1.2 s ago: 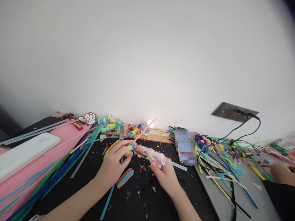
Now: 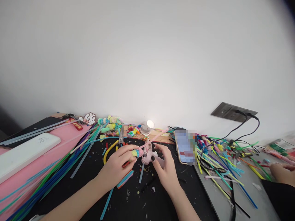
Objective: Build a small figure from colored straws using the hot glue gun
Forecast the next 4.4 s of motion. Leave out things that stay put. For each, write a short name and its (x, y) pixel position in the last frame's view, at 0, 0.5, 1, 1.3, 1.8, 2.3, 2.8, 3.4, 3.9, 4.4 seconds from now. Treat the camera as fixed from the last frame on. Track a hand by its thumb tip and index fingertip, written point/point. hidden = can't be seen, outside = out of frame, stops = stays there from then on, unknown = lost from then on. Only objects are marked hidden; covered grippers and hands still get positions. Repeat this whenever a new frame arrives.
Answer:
multicolored pipe cleaner figure with pink stem: (137, 153) (139, 158) (138, 152) (135, 152) (135, 150) (135, 151) (136, 151) (135, 152) (136, 153) (140, 166)
left hand: (132, 157)/(133, 166) (134, 161)/(134, 171) (132, 157)/(134, 163) (132, 155)/(133, 155) (131, 154)/(130, 156) (132, 155)/(127, 157) (133, 155)/(127, 157) (133, 155)/(132, 153) (133, 154)/(137, 152) (137, 166)/(144, 168)
right hand: (154, 159)/(153, 147) (159, 152)/(157, 155) (155, 156)/(156, 160) (152, 159)/(152, 165) (149, 163)/(148, 169) (148, 162)/(147, 170) (148, 162)/(147, 170) (147, 163)/(148, 171) (148, 163)/(149, 172) (160, 153)/(162, 162)

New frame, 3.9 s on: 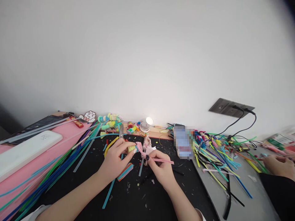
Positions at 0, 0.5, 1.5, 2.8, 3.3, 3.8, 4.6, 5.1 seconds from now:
multicolored pipe cleaner figure with pink stem: (135, 148) (140, 160) (137, 151) (132, 143) (131, 143) (131, 144) (130, 142) (129, 141)
left hand: (133, 149)/(136, 147) (137, 159)/(143, 162) (133, 152)/(138, 150) (130, 145)/(132, 142) (130, 145)/(131, 141) (131, 146)/(132, 142) (128, 145)/(130, 141) (128, 143)/(129, 140)
right hand: (147, 156)/(148, 165) (158, 147)/(160, 156) (150, 156)/(154, 166) (155, 159)/(152, 148) (149, 153)/(147, 145) (148, 154)/(145, 145) stops

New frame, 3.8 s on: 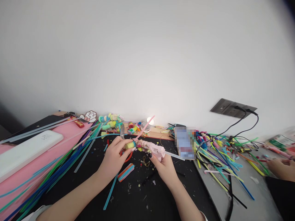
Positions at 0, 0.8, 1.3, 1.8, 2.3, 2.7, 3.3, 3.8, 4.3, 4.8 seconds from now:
multicolored pipe cleaner figure with pink stem: (132, 144) (131, 142) (130, 142) (129, 141) (137, 148) (141, 157) (137, 149) (135, 147) (136, 147) (138, 148)
left hand: (132, 146)/(133, 143) (130, 145)/(131, 141) (129, 143)/(130, 140) (128, 142)/(128, 138) (133, 150)/(137, 148) (138, 157)/(143, 158) (135, 149)/(137, 148) (135, 147)/(131, 144) (134, 144)/(128, 143) (134, 145)/(132, 145)
right hand: (149, 154)/(146, 146) (149, 155)/(146, 145) (149, 155)/(144, 147) (154, 153)/(151, 150) (155, 154)/(156, 142) (157, 149)/(156, 150) (150, 155)/(149, 160) (146, 159)/(143, 162) (145, 159)/(140, 161) (145, 157)/(147, 160)

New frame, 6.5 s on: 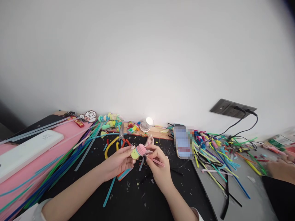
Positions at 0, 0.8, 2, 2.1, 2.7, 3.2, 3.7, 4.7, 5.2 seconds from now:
pink hot glue gun: (150, 143) (150, 143) (150, 143) (150, 143) (150, 143) (149, 149) (151, 149) stops
multicolored pipe cleaner figure with pink stem: (138, 152) (138, 151) (138, 152) (138, 153) (136, 150) (133, 145) (131, 143) (131, 144) (130, 142)
left hand: (137, 147)/(137, 150) (139, 153)/(135, 146) (136, 156)/(141, 154) (137, 157)/(142, 156) (134, 153)/(137, 152) (132, 147)/(133, 144) (129, 146)/(131, 142) stops
right hand: (147, 156)/(149, 162) (147, 156)/(148, 161) (147, 156)/(148, 160) (148, 154)/(150, 160) (160, 148)/(158, 143) (156, 156)/(155, 147) unknown

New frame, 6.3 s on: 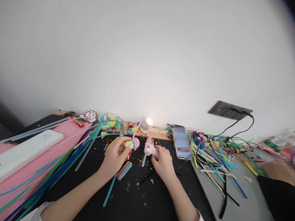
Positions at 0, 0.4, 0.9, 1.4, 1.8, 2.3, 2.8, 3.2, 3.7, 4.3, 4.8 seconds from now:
multicolored pipe cleaner figure with pink stem: (132, 144) (141, 159) (137, 151) (135, 147) (135, 146) (136, 148) (139, 150) stops
left hand: (131, 145)/(132, 142) (137, 159)/(143, 159) (134, 152)/(139, 151) (133, 148)/(135, 146) (133, 146)/(131, 143) (134, 146)/(129, 146) (138, 146)/(134, 150) (137, 146)/(134, 153) (138, 146)/(137, 155) (142, 154)/(137, 156) (138, 154)/(134, 152)
right hand: (155, 156)/(153, 147) (154, 152)/(152, 149) (153, 155)/(150, 159) (148, 159)/(142, 159) (146, 159)/(140, 158) (144, 160)/(139, 162) (145, 158)/(142, 162) (145, 157)/(147, 149) (143, 160)/(143, 145) (145, 159)/(144, 147) (145, 159)/(144, 147)

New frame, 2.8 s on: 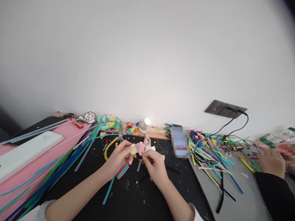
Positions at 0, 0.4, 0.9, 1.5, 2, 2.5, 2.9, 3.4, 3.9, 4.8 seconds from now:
multicolored pipe cleaner figure with pink stem: (137, 149) (138, 150) (139, 152) (139, 151) (138, 150) (135, 147) (134, 147) (136, 152) (135, 149) (130, 143)
left hand: (136, 144)/(132, 149) (135, 145)/(133, 152) (136, 145)/(135, 153) (140, 152)/(135, 155) (137, 153)/(133, 151) (133, 150)/(131, 145) (131, 148)/(135, 146) (133, 153)/(139, 153) (132, 151)/(136, 147) (127, 145)/(131, 141)
right hand: (143, 156)/(141, 161) (143, 156)/(145, 148) (142, 158)/(141, 144) (143, 157)/(143, 146) (143, 157)/(142, 146) (142, 158)/(143, 154) (142, 159)/(142, 155) (151, 150)/(149, 149) (154, 153)/(153, 141) (148, 153)/(147, 152)

